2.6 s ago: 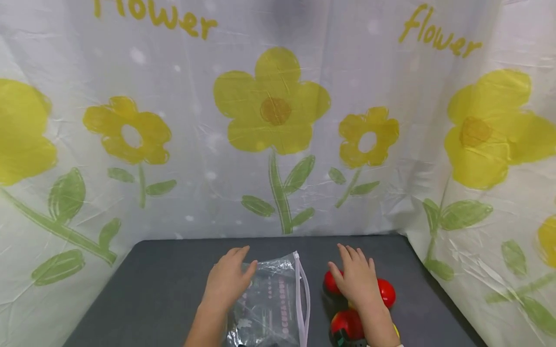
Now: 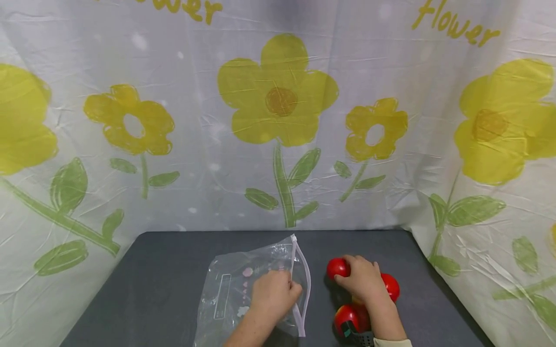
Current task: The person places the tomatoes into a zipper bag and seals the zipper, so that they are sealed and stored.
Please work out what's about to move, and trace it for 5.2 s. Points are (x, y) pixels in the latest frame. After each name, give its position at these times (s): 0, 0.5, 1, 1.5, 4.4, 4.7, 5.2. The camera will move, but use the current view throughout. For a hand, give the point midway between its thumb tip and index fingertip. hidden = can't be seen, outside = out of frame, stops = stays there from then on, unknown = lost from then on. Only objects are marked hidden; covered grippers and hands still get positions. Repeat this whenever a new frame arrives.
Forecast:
red tomato: (338, 270) (337, 257) (332, 253) (313, 259) hidden hidden (237, 303)
left hand: (284, 289) (282, 287) (282, 286) (283, 285) (295, 291) stops
right hand: (334, 268) (334, 250) (331, 245) (314, 252) unknown

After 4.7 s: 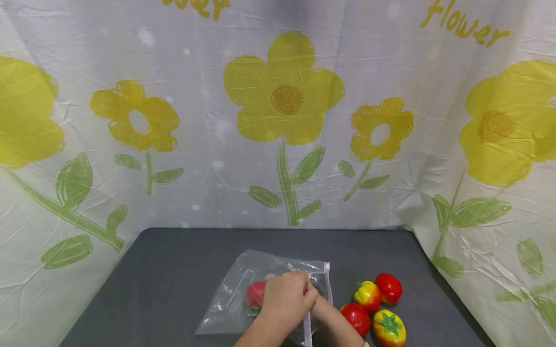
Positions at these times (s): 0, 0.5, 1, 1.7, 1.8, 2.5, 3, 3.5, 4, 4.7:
left hand: (300, 290) (300, 290) (296, 287) (293, 283) stops

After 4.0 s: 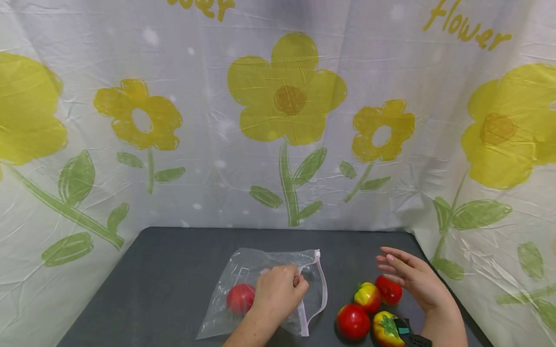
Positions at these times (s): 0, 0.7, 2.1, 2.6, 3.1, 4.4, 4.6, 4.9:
red tomato: (388, 290) (388, 290) (388, 289) (390, 285) (392, 274) (359, 262) (354, 264) (346, 268)
right hand: (378, 251) (391, 258) (383, 277) (388, 273) (392, 260) (357, 250) (352, 252) (343, 257)

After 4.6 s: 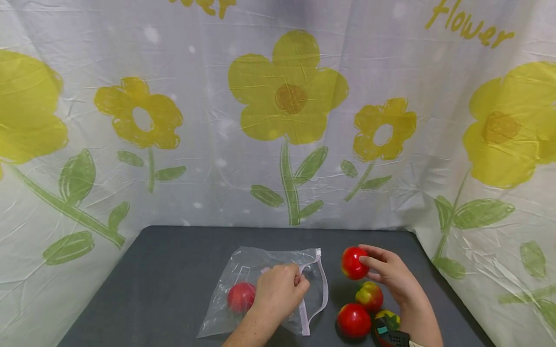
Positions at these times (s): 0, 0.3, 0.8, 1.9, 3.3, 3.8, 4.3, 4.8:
red tomato: (355, 263) (347, 267) (332, 276) (309, 287) hidden hidden (262, 293) (262, 293)
right hand: (353, 251) (344, 256) (327, 267) (300, 281) unknown

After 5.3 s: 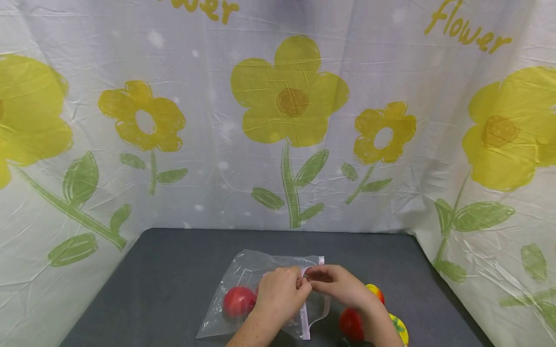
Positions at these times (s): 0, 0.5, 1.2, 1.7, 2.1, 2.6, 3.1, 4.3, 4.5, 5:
yellow-red tomato with green stem: (374, 296) (374, 296) (374, 296) (374, 296) (374, 296) (374, 296) (372, 302) (370, 286) (368, 281) (361, 274)
right hand: (301, 277) (313, 271) (325, 264) (337, 263) (348, 266) (356, 272) (362, 286) (361, 275) (360, 270) (354, 266)

